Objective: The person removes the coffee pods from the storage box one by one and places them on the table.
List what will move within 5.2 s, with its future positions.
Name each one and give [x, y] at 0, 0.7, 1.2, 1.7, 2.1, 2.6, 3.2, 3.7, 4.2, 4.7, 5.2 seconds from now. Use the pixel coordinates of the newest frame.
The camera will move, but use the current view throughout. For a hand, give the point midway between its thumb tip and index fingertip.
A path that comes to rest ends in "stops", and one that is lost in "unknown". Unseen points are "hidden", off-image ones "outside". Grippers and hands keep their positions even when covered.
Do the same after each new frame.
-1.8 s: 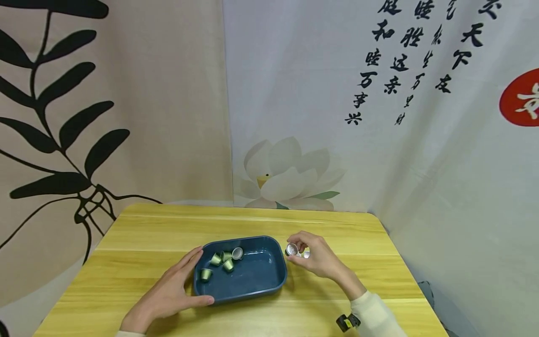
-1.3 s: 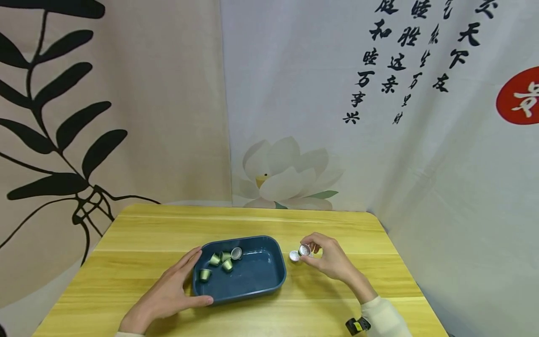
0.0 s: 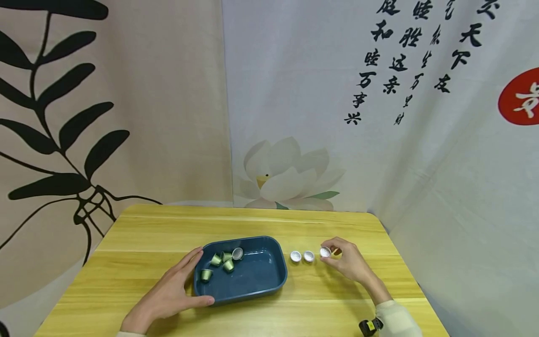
right hand: [315, 253] [314, 255] [313, 256] [312, 256] [313, 255] [312, 255] [312, 250] [306, 246] [293, 244] [275, 246] [260, 251]

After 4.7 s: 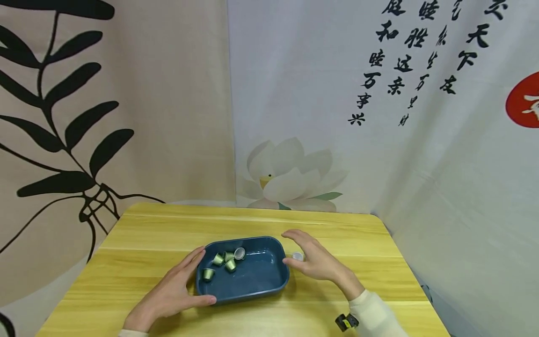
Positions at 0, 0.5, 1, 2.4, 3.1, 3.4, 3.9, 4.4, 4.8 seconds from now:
green coffee pod with white top: [239, 254] [239, 254] [239, 254] [239, 254] [236, 264] [237, 270] [241, 274] [244, 270] [248, 265]
right hand: [277, 246] [262, 251] [252, 254] [236, 257] [232, 266] [232, 271] [235, 276] [236, 267] [240, 262]

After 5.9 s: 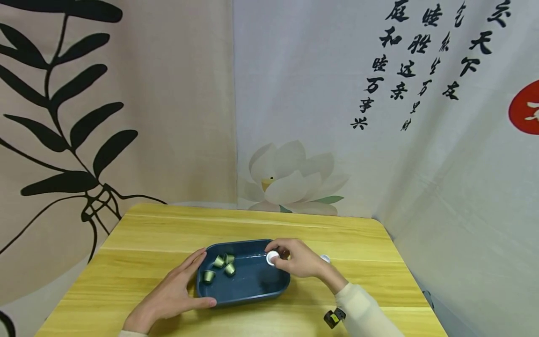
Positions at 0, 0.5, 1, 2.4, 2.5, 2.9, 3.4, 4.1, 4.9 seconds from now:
green coffee pod with white top: [273, 258] [281, 255] [287, 253] [327, 253] [330, 253] [337, 254] [340, 255] [338, 258] [338, 259]
right hand: [263, 257] [271, 254] [279, 254] [319, 254] [321, 254] [328, 255] [331, 255] [329, 257] [330, 260]

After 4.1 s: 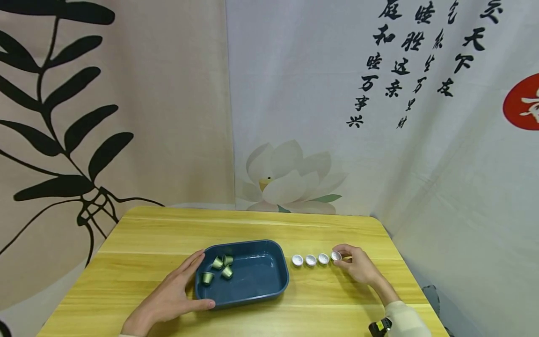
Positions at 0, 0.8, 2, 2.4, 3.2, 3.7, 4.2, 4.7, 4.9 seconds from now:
right hand: [327, 256] [328, 259] [328, 259] [327, 259] [324, 249] [306, 245] [286, 246] [269, 253] [263, 254]

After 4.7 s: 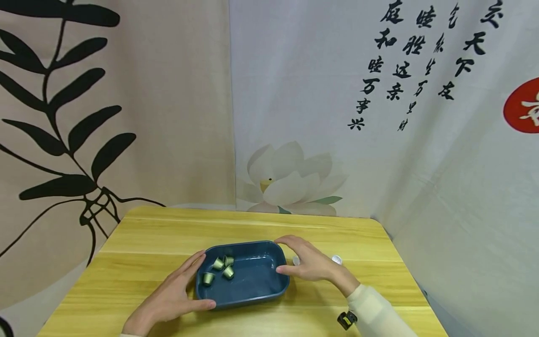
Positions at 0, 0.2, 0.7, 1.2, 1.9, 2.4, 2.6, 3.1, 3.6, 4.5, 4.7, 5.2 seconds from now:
green coffee pod with white top: [228, 272] [228, 272] [228, 272] [228, 272] [228, 272] [228, 272] [228, 272] [232, 277] [234, 276] [239, 269] [240, 268] [243, 267]
right hand: [270, 254] [264, 255] [250, 258] [238, 263] [223, 270] [221, 274] [221, 276] [226, 279] [226, 279] [232, 270] [233, 269] [237, 268]

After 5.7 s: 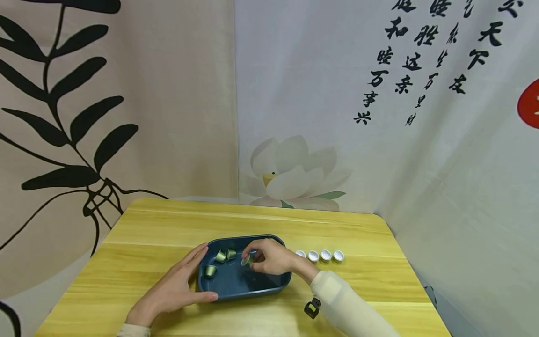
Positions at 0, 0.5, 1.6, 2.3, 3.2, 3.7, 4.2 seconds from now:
green coffee pod with white top: [247, 259] [248, 258] [254, 258] [273, 255] [301, 257] [307, 262] [306, 266]
right hand: [241, 262] [242, 260] [247, 258] [266, 255] [294, 258] [300, 263] [299, 267]

